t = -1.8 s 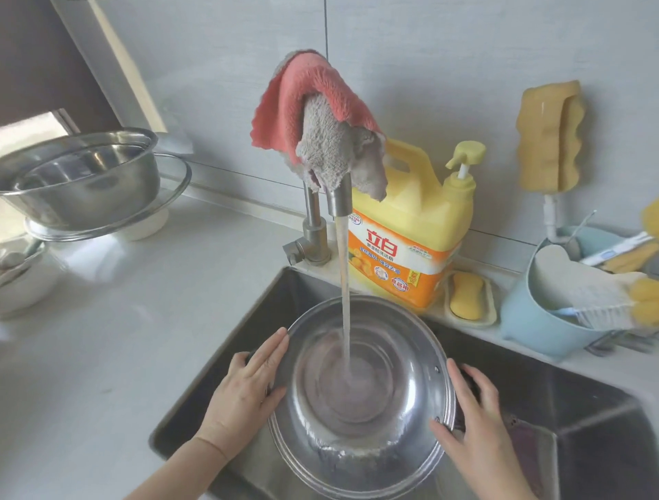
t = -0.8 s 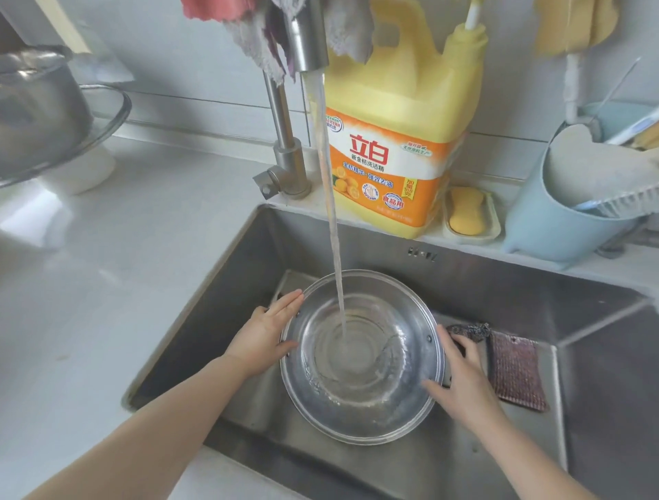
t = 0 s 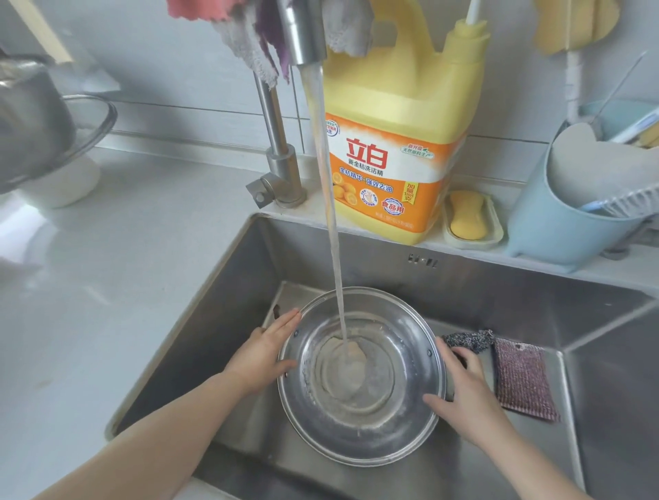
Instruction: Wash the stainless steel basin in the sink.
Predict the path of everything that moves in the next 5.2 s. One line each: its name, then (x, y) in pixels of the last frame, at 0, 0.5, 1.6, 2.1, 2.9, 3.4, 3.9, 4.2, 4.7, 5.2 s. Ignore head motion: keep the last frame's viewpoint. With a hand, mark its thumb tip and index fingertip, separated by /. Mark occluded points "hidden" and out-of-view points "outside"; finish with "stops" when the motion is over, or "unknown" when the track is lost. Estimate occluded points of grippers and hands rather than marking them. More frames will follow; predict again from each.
left hand: (297, 359)/(301, 309) (297, 310)/(297, 272) (300, 230)/(274, 185) (304, 238)/(283, 190) (296, 381)/(288, 316) (300, 383)/(297, 325) (295, 376)/(304, 326) (295, 377)/(309, 327) (288, 372)/(300, 318) (288, 376)/(294, 315)

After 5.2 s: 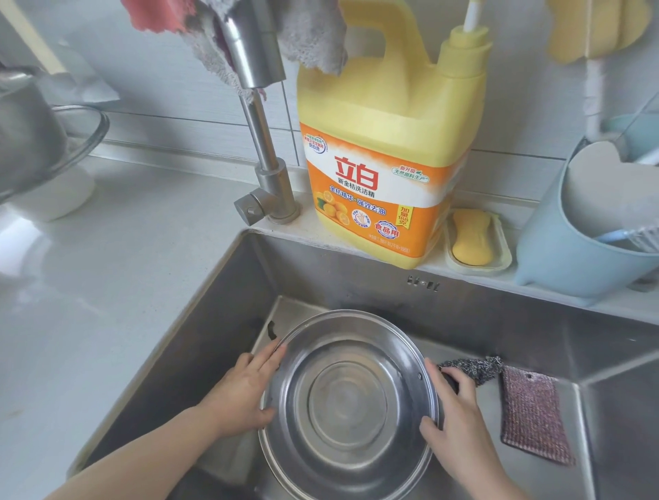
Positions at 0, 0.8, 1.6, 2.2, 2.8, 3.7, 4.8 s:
stainless steel basin with black handles: (348, 407) (344, 405) (356, 385) (385, 326) (555, 56) hidden hidden
left hand: (277, 404)/(285, 337) (264, 386)/(286, 315) (259, 381)/(276, 296) (228, 347)/(199, 257) unknown
right hand: (425, 421)/(426, 360) (431, 415)/(434, 350) (456, 410)/(467, 344) (540, 372)/(593, 299) unknown

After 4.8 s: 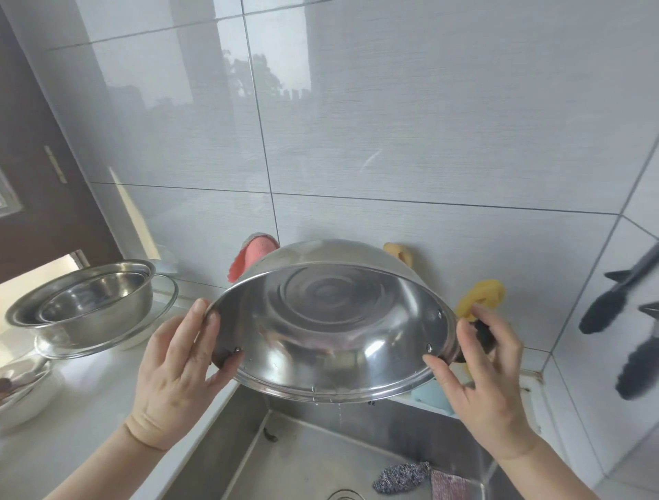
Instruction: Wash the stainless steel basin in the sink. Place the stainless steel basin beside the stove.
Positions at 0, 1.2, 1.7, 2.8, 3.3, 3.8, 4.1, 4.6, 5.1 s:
stainless steel basin with black handles: (332, 322) (340, 335) (344, 370) (352, 448) outside outside hidden hidden hidden
left hand: (239, 341)/(210, 306) (245, 354)/(233, 289) (260, 396)/(253, 313) (257, 464)/(260, 373) outside/(167, 470) unknown
right hand: (432, 348)/(459, 313) (437, 339)/(443, 285) (432, 352)/(428, 299) (452, 418)/(437, 364) (381, 461)/(361, 410) outside unknown

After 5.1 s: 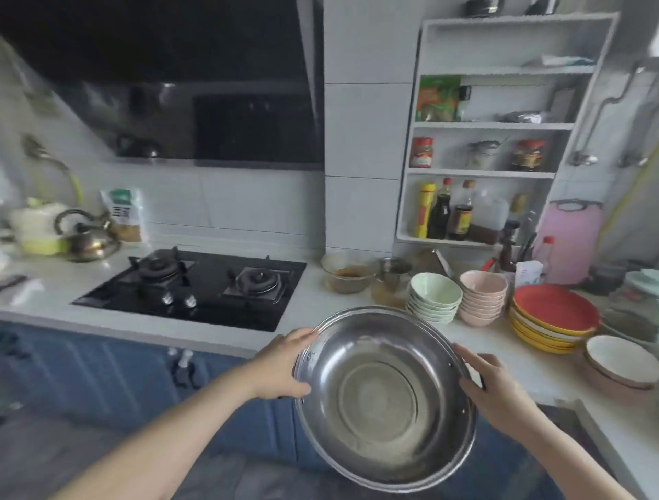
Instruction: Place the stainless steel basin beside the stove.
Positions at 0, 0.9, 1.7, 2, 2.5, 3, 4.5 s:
stainless steel basin with black handles: (384, 398) (143, 300) (95, 274) (77, 280) (67, 276) (64, 275) (65, 271)
left hand: (311, 384)/(317, 325) (80, 313)/(88, 272) (40, 289)/(45, 263) (30, 288)/(42, 266) (33, 280)/(54, 262) (39, 277)/(64, 261) (37, 279)/(56, 256)
right hand: (459, 378)/(450, 342) (201, 279)/(199, 263) (141, 257)/(134, 247) (127, 267)/(127, 256) (111, 268)/(115, 257) (103, 268)/(106, 257) (105, 261)/(109, 252)

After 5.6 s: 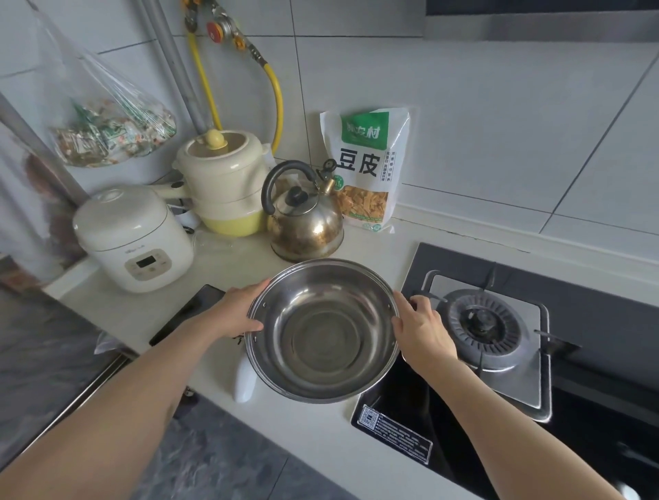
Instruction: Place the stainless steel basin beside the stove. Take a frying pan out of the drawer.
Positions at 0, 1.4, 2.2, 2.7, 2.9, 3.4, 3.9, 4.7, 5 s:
stainless steel basin with black handles: (322, 330) (353, 328) (353, 328) hidden hidden hidden hidden hidden hidden
left hand: (260, 325)/(265, 274) (417, 319)/(416, 268) outside unknown
right hand: (398, 314)/(394, 291) (545, 354)/(559, 311) unknown

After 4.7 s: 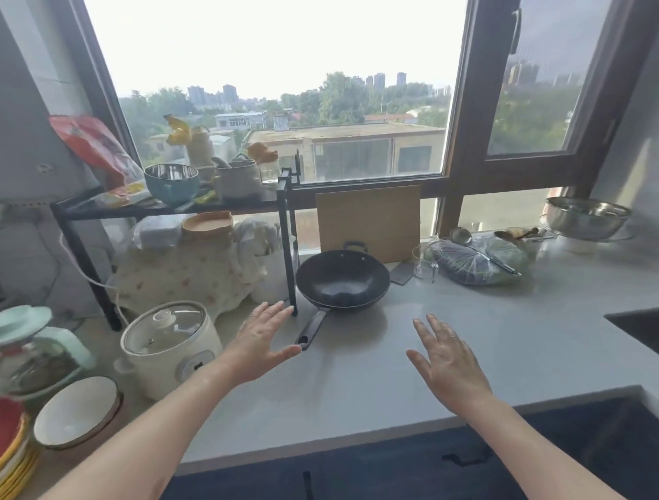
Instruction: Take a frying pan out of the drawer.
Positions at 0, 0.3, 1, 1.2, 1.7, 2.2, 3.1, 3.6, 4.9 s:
blue drawer with wire rack: (463, 454) (463, 454) (463, 454) (463, 454) (463, 454) (463, 454) (469, 454) (472, 469) outside
left hand: (301, 346)/(290, 305) (343, 335)/(333, 298) (489, 392)/(456, 347) (510, 410)/(481, 364) (522, 447)/(486, 399) (520, 491)/(486, 440) (492, 490)/(465, 447) (488, 497)/(461, 453) outside
right hand: (412, 348)/(419, 316) (443, 346)/(452, 315) (566, 390)/(558, 356) (569, 408)/(559, 375) (543, 448)/(533, 414) (512, 477)/(501, 448) (479, 479)/(473, 453) outside/(482, 484) outside

